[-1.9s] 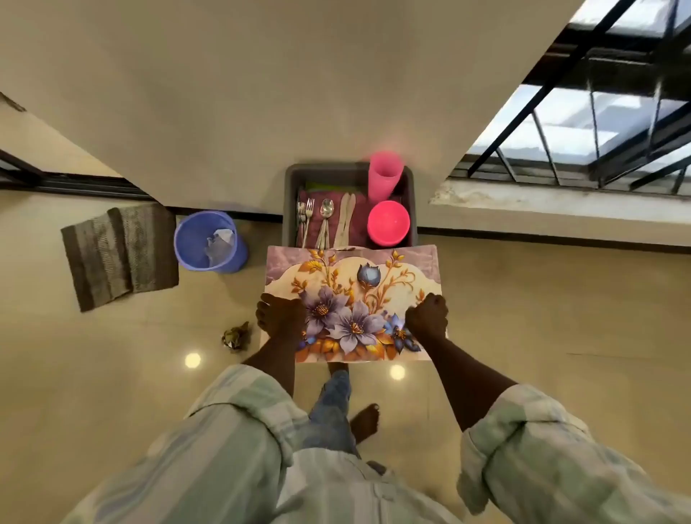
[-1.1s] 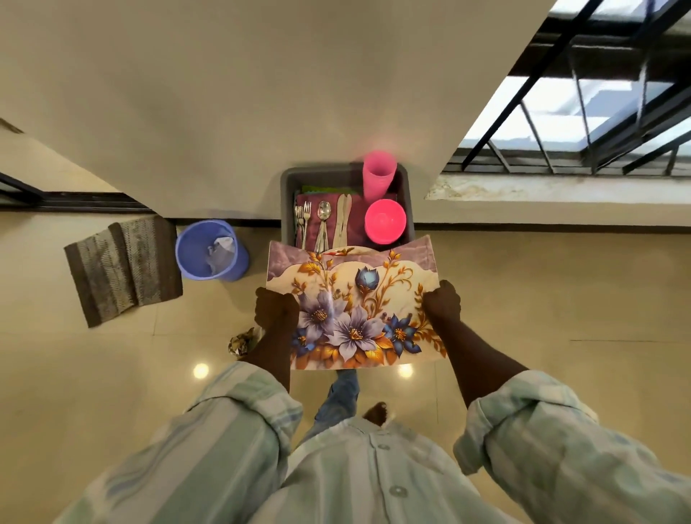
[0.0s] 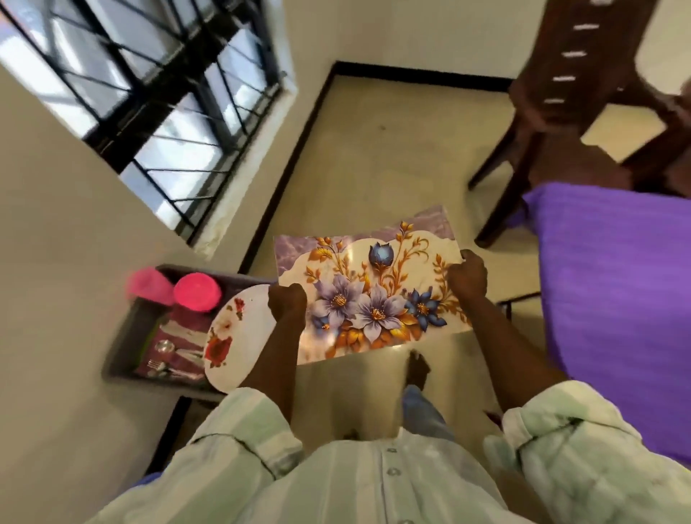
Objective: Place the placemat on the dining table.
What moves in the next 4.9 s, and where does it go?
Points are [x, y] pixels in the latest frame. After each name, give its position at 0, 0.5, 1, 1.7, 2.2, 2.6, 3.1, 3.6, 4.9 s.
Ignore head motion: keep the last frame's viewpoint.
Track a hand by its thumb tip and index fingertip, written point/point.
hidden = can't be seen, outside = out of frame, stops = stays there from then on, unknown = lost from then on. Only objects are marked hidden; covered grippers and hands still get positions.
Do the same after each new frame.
floral placemat: [373, 294] [503, 338] [620, 398] [650, 376] [651, 372] [642, 368] [637, 367] [637, 368] [630, 369]
left hand: [292, 285]/[283, 288] [426, 297]/[414, 298] [546, 347]/[524, 335] [594, 329]/[569, 324] [606, 365]/[598, 362] [589, 358]/[577, 360] [592, 357]/[578, 357] [603, 367]/[582, 358] outside
right hand: [451, 269]/[450, 261] [656, 401]/[656, 392] outside outside outside outside outside outside outside

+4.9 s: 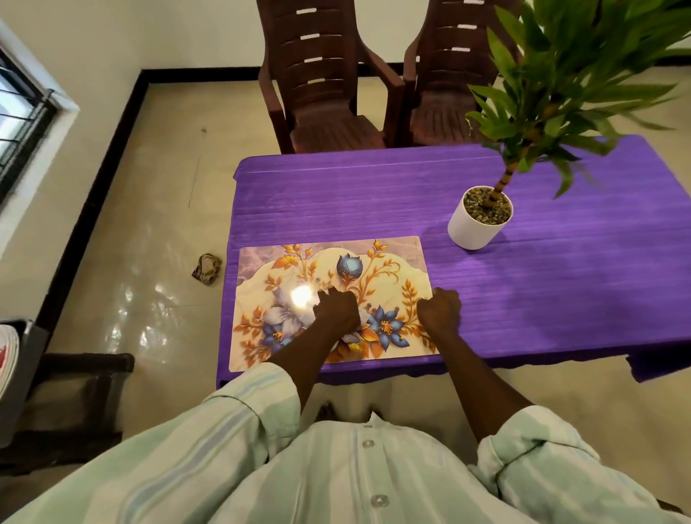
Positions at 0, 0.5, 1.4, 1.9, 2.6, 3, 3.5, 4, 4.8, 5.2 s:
floral placemat: hidden [329, 301] [336, 301] [482, 311] [592, 284] [567, 284] [559, 285] stops
left hand: [358, 326]/[345, 304] [358, 325]/[346, 305] [359, 305]/[345, 291] [423, 309]/[383, 314] [552, 281]/[527, 279] [542, 291]/[515, 283] [545, 293]/[520, 283] [544, 295]/[518, 284] [559, 299]/[537, 288] [565, 294]/[539, 282]
right hand: [421, 297]/[431, 299] [415, 278]/[420, 280] [433, 285]/[426, 276] [605, 310]/[596, 294] outside [684, 275]/outside [652, 283]/[647, 259] [649, 282]/[643, 259] stops

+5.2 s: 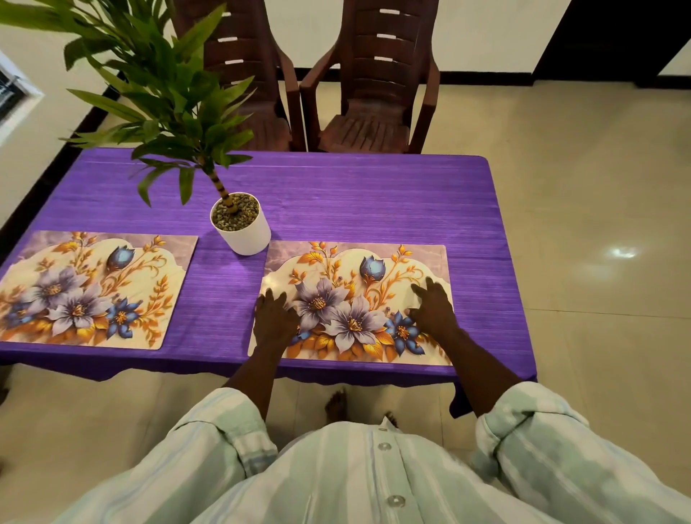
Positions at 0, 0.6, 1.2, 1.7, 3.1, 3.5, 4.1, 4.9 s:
left hand: [294, 307]/[282, 292] [291, 305]/[275, 289] [127, 330]/[135, 323] [5, 314]/[19, 317] outside outside outside outside/[9, 264]
right hand: [406, 308]/[414, 285] [383, 306]/[388, 285] [184, 313]/[181, 304] [81, 300]/[85, 291] [61, 297]/[81, 278] [60, 298]/[81, 277] [60, 299]/[80, 278] [51, 297]/[76, 277]

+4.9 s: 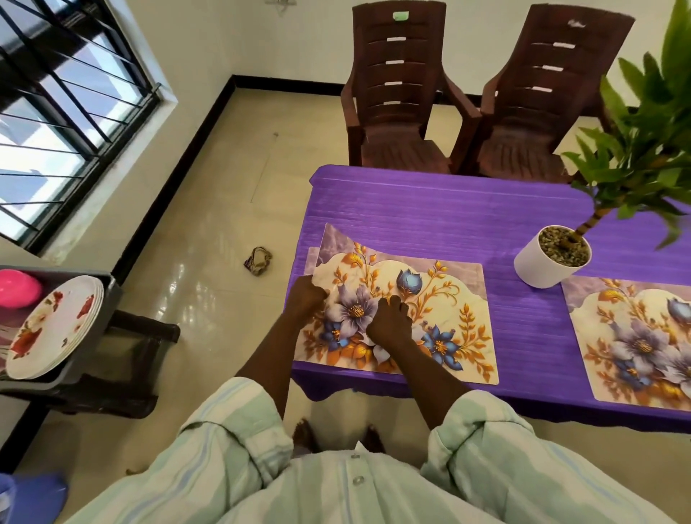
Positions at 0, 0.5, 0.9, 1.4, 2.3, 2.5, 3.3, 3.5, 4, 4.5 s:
floral placemat: [397, 311] [292, 269] [159, 236] [185, 170] [386, 91] [408, 94] [434, 147] [423, 169] [408, 204] [416, 206]
left hand: [325, 294]/[323, 286] [224, 265]/[224, 260] [72, 240]/[72, 236] [123, 171]/[123, 172] [354, 65]/[358, 68] [389, 63]/[394, 68] [469, 103]/[477, 111] [475, 131]/[484, 138] [472, 198]/[474, 194] [486, 206]/[493, 214]
right hand: [367, 323]/[381, 302] [323, 272]/[344, 260] [240, 236]/[254, 232] [234, 180]/[246, 180] [407, 123]/[415, 126] [417, 127]/[427, 133] [393, 181]/[400, 191] [376, 198]/[377, 199] [352, 211]/[349, 212] [353, 203]/[346, 208]

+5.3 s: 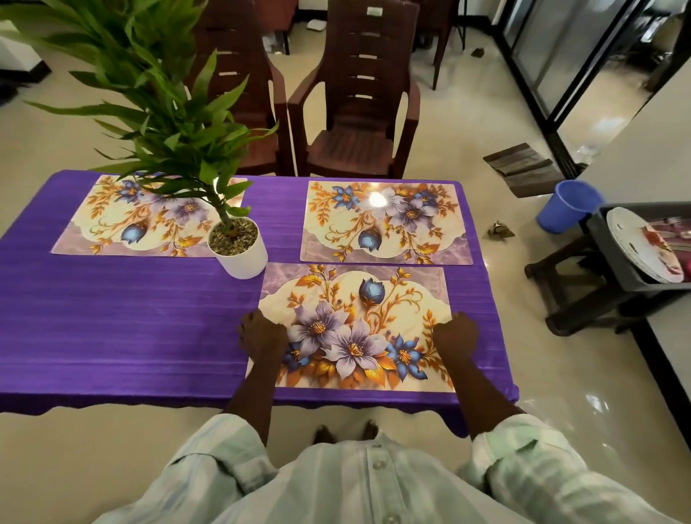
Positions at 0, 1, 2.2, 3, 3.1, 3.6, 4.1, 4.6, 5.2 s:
floral placemat: [354, 324] [354, 327] [350, 326] [386, 327] [390, 327] [413, 328] stops
floral placemat: hidden hidden hidden [367, 328] [370, 330] [279, 345] [119, 360] [61, 320] [50, 315]
left hand: [276, 327]/[259, 318] [277, 330]/[262, 326] [348, 339]/[341, 327] [314, 310]/[291, 299] [289, 313]/[258, 309] [164, 345]/[155, 358] [14, 363]/[14, 370] outside outside
right hand: [438, 323]/[451, 323] [442, 324]/[454, 323] [442, 324]/[458, 329] [437, 330]/[439, 328] [438, 332]/[437, 332] [374, 334]/[369, 334] [229, 341]/[232, 340] [166, 325]/[169, 326] [152, 326]/[184, 324]

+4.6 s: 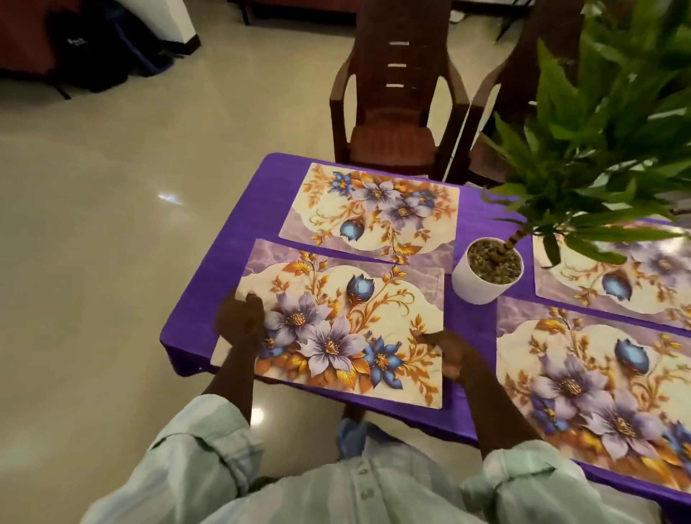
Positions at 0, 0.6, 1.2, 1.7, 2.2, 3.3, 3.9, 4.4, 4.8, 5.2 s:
floral placemat: [340, 322] [318, 316] [312, 311] [310, 311] [299, 308] [297, 308] stops
left hand: [247, 291]/[235, 298] [239, 289]/[224, 290] [236, 281]/[226, 273] [247, 299]/[241, 275] [238, 297]/[231, 275] [234, 300]/[230, 279] [239, 303]/[238, 282] [275, 307]/[280, 292] [370, 339]/[381, 328] [508, 415]/[512, 411]
right hand: [412, 342]/[407, 341] [382, 334]/[404, 337] [366, 335]/[383, 314] [354, 331]/[372, 310] [343, 329]/[361, 308] [342, 330]/[360, 309] [337, 330]/[350, 304] [343, 333]/[358, 312] [406, 385]/[418, 372] [537, 467]/[534, 463]

